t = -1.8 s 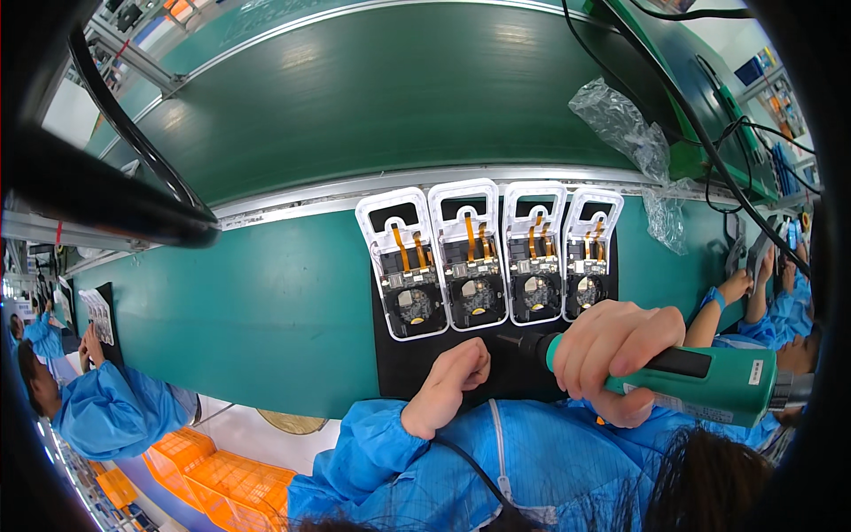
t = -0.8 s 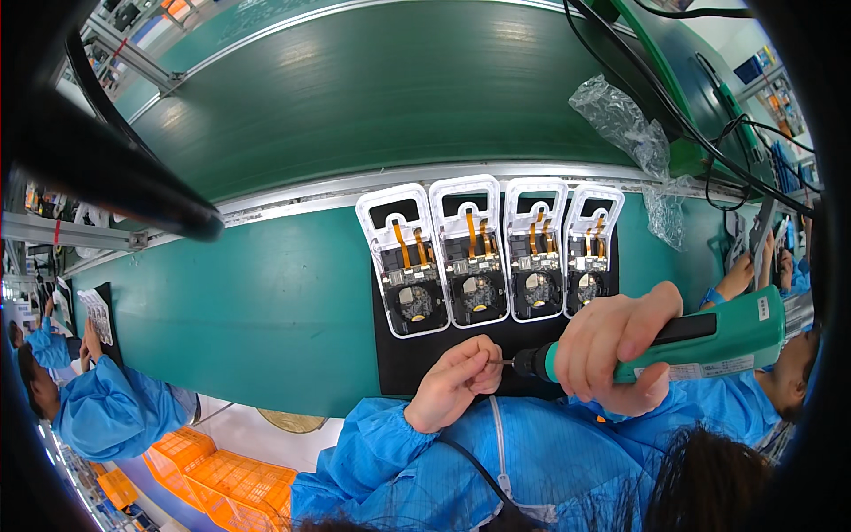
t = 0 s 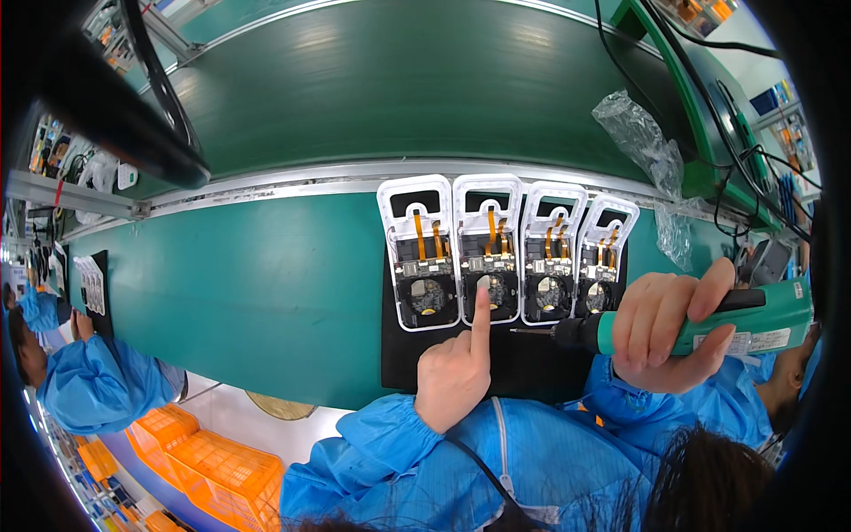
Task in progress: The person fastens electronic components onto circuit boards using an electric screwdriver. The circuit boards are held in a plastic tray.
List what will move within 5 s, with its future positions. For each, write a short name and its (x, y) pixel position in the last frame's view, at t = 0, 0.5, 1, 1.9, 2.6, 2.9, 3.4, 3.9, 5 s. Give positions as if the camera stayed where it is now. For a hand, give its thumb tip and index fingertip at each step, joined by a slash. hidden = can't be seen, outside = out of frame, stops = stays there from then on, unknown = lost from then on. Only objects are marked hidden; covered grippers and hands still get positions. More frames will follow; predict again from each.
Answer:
green electric screwdriver: (698, 326) (660, 288) (600, 302) (554, 330) (540, 324) (674, 332) (728, 343) (729, 355) (718, 368)
left hand: (476, 350)/(480, 298) (471, 357)/(473, 300) (472, 350)/(478, 305) (472, 345)/(484, 307) (472, 342)/(483, 308) (488, 357)/(488, 333) (516, 351)/(533, 351) (533, 335)/(554, 341) (537, 362)/(535, 361)
right hand: (738, 339)/(703, 300) (690, 317)/(650, 264) (554, 326)/(529, 313) (490, 353)/(503, 300) (466, 345)/(477, 314) (699, 365)/(668, 296) (740, 359)/(724, 318) (725, 382)/(718, 339) (702, 414)/(693, 368)

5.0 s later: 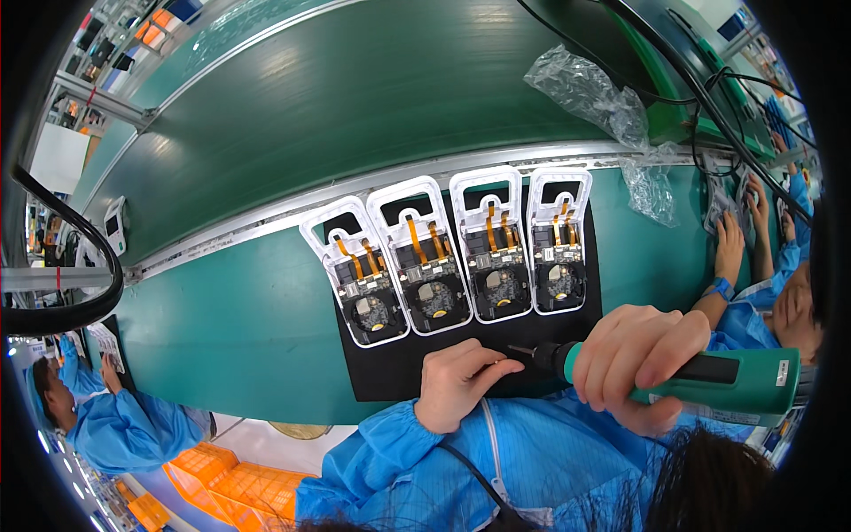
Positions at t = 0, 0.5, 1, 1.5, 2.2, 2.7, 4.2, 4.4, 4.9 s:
green electric screwdriver: (686, 378) (653, 381) (681, 344) (630, 304) (583, 325) (560, 341) (671, 317) (700, 325) (716, 336)
left hand: (506, 360)/(504, 358) (500, 365)/(493, 358) (488, 353)/(492, 330) (480, 355)/(489, 302) (482, 350)/(493, 303) (485, 350)/(497, 303) (508, 367)/(516, 355) (505, 359)/(526, 356) (508, 328)/(502, 369)
right hand: (661, 439)/(650, 378) (592, 437)/(589, 385) (670, 392)/(657, 331) (607, 333)/(580, 289) (517, 345)/(513, 313) (497, 370)/(502, 310) (682, 353)/(645, 278) (714, 351)/(685, 288) (711, 374)/(695, 315)

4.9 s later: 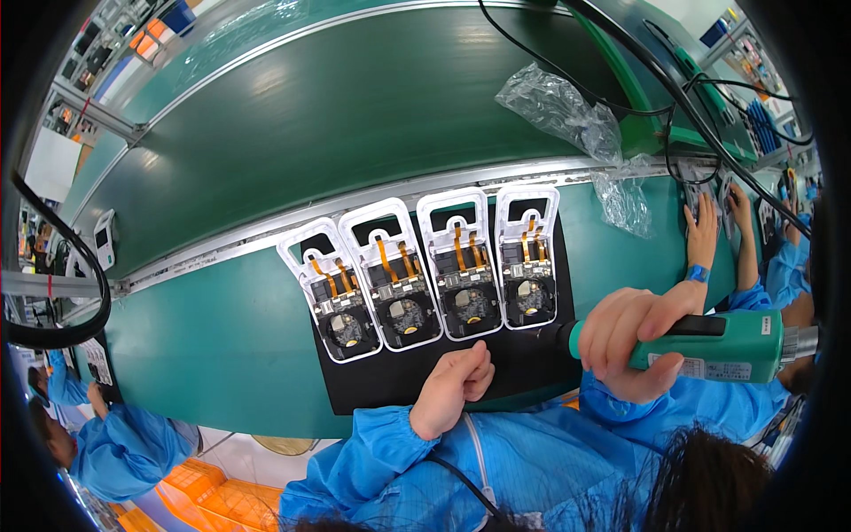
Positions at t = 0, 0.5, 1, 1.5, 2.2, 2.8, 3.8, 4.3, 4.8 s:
green electric screwdriver: (681, 344) (682, 357) (675, 356) (670, 352) (674, 292) (651, 284) (620, 337) (680, 247) (615, 251)
left hand: (479, 343)/(475, 383) (490, 353)/(497, 364) (496, 351)/(500, 372) (490, 348)/(497, 382) (484, 329)/(469, 278) (484, 333)/(477, 282) (484, 332)/(476, 280) (460, 319)/(456, 299) (455, 310)/(452, 306)
right hand: (677, 382)/(657, 325) (657, 413)/(656, 352) (644, 413)/(645, 353) (668, 382)/(638, 346) (679, 298)/(644, 274) (627, 294)/(606, 265) (521, 348)/(547, 314) (639, 245)/(634, 246) (589, 262)/(591, 254)

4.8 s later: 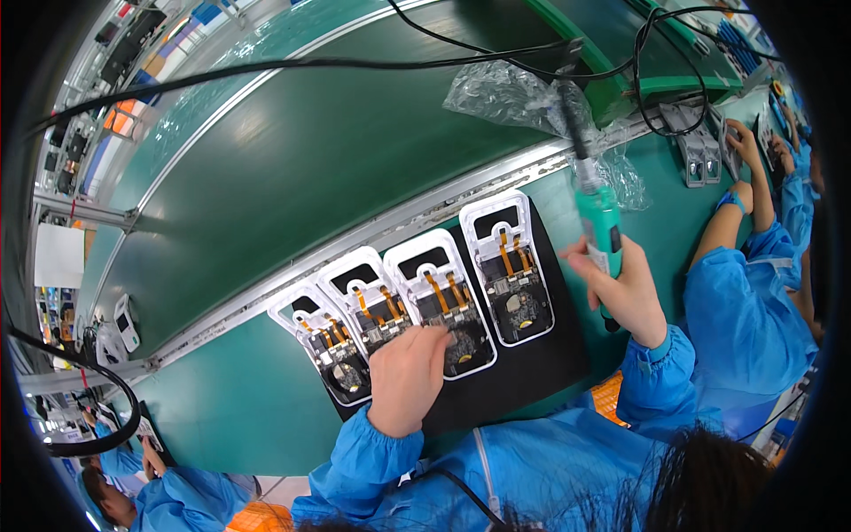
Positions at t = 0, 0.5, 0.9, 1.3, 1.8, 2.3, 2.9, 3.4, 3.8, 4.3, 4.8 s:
green electric screwdriver: (602, 239) (572, 254) (572, 255) (568, 256) (587, 250) (596, 228) (666, 204) (691, 253) (686, 261) (698, 228) (678, 224)
left hand: (446, 338)/(441, 334) (450, 367)/(449, 358) (457, 365)/(457, 356) (443, 373)/(461, 352) (452, 398)/(458, 408) (533, 357)/(537, 373) (569, 367)/(560, 370) (560, 354)/(549, 351) (564, 350)/(551, 351) (542, 327)/(524, 297) (532, 321)/(520, 282)
right hand: (575, 260)/(578, 248) (556, 283)/(563, 269) (557, 281)/(566, 268) (554, 282)/(562, 268) (567, 270)/(562, 258) (579, 243)/(575, 245) (652, 222)/(630, 223) (694, 271)/(655, 251) (685, 291)/(644, 262) (707, 241)/(667, 223) (665, 238)/(635, 212)

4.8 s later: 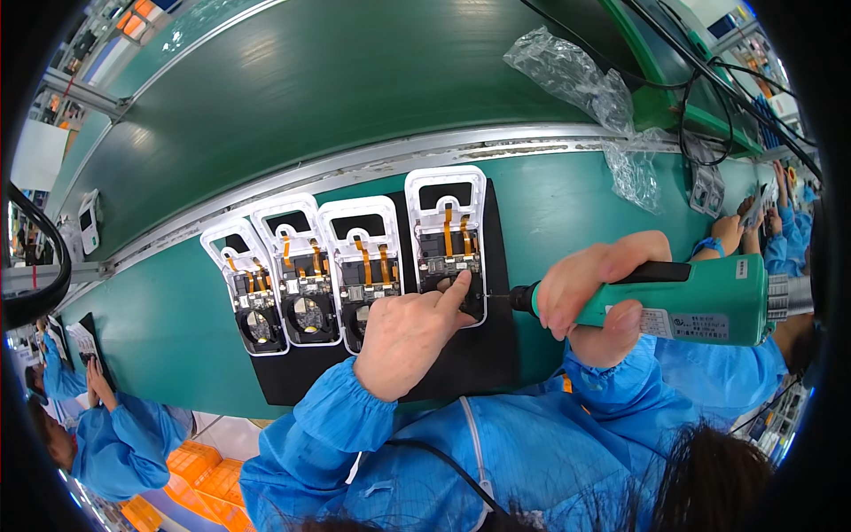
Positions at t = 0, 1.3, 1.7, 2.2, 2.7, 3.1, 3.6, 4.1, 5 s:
green electric screwdriver: (658, 299) (638, 302) (626, 305) (591, 379) (676, 330) (664, 367) (641, 386) (617, 401) (667, 338)
left hand: (466, 320)/(464, 276) (466, 321)/(465, 275) (469, 318)/(466, 274) (469, 318)/(462, 277) (447, 353)/(469, 352) (444, 347)/(474, 357) (464, 363)/(467, 346) (457, 359)/(467, 338) (440, 340)/(443, 288)
right hand: (635, 311)/(612, 258) (608, 318)/(590, 261) (577, 319)/(578, 269) (502, 396)/(514, 346) (686, 374)/(658, 290) (653, 424)/(639, 337) (627, 459)/(609, 370) (582, 471)/(560, 398) (666, 379)/(630, 297)

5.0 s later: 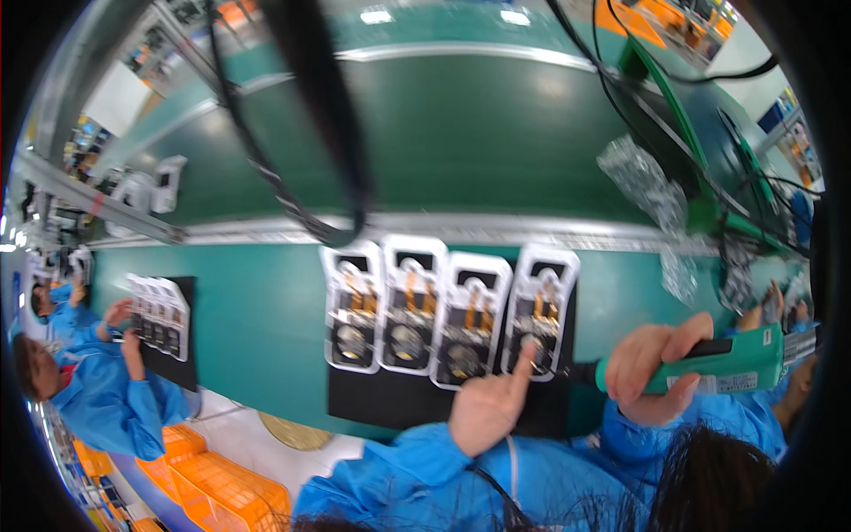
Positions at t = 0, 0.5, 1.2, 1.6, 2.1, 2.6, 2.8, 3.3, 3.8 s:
green electric screwdriver: (698, 367) (702, 315) (612, 254) (552, 224) (550, 215) (527, 235) (512, 241) (513, 243) (577, 272)
left hand: (508, 389)/(526, 344) (536, 374)/(534, 331) unknown
right hand: (698, 388)/(677, 346) (666, 349)/(649, 325) (769, 306)/(773, 295) (739, 299)/(747, 292) (735, 293)/(741, 287) (622, 284)/(628, 281) (628, 288)/(633, 285) (720, 300)/(723, 294) (664, 299)/(669, 292)

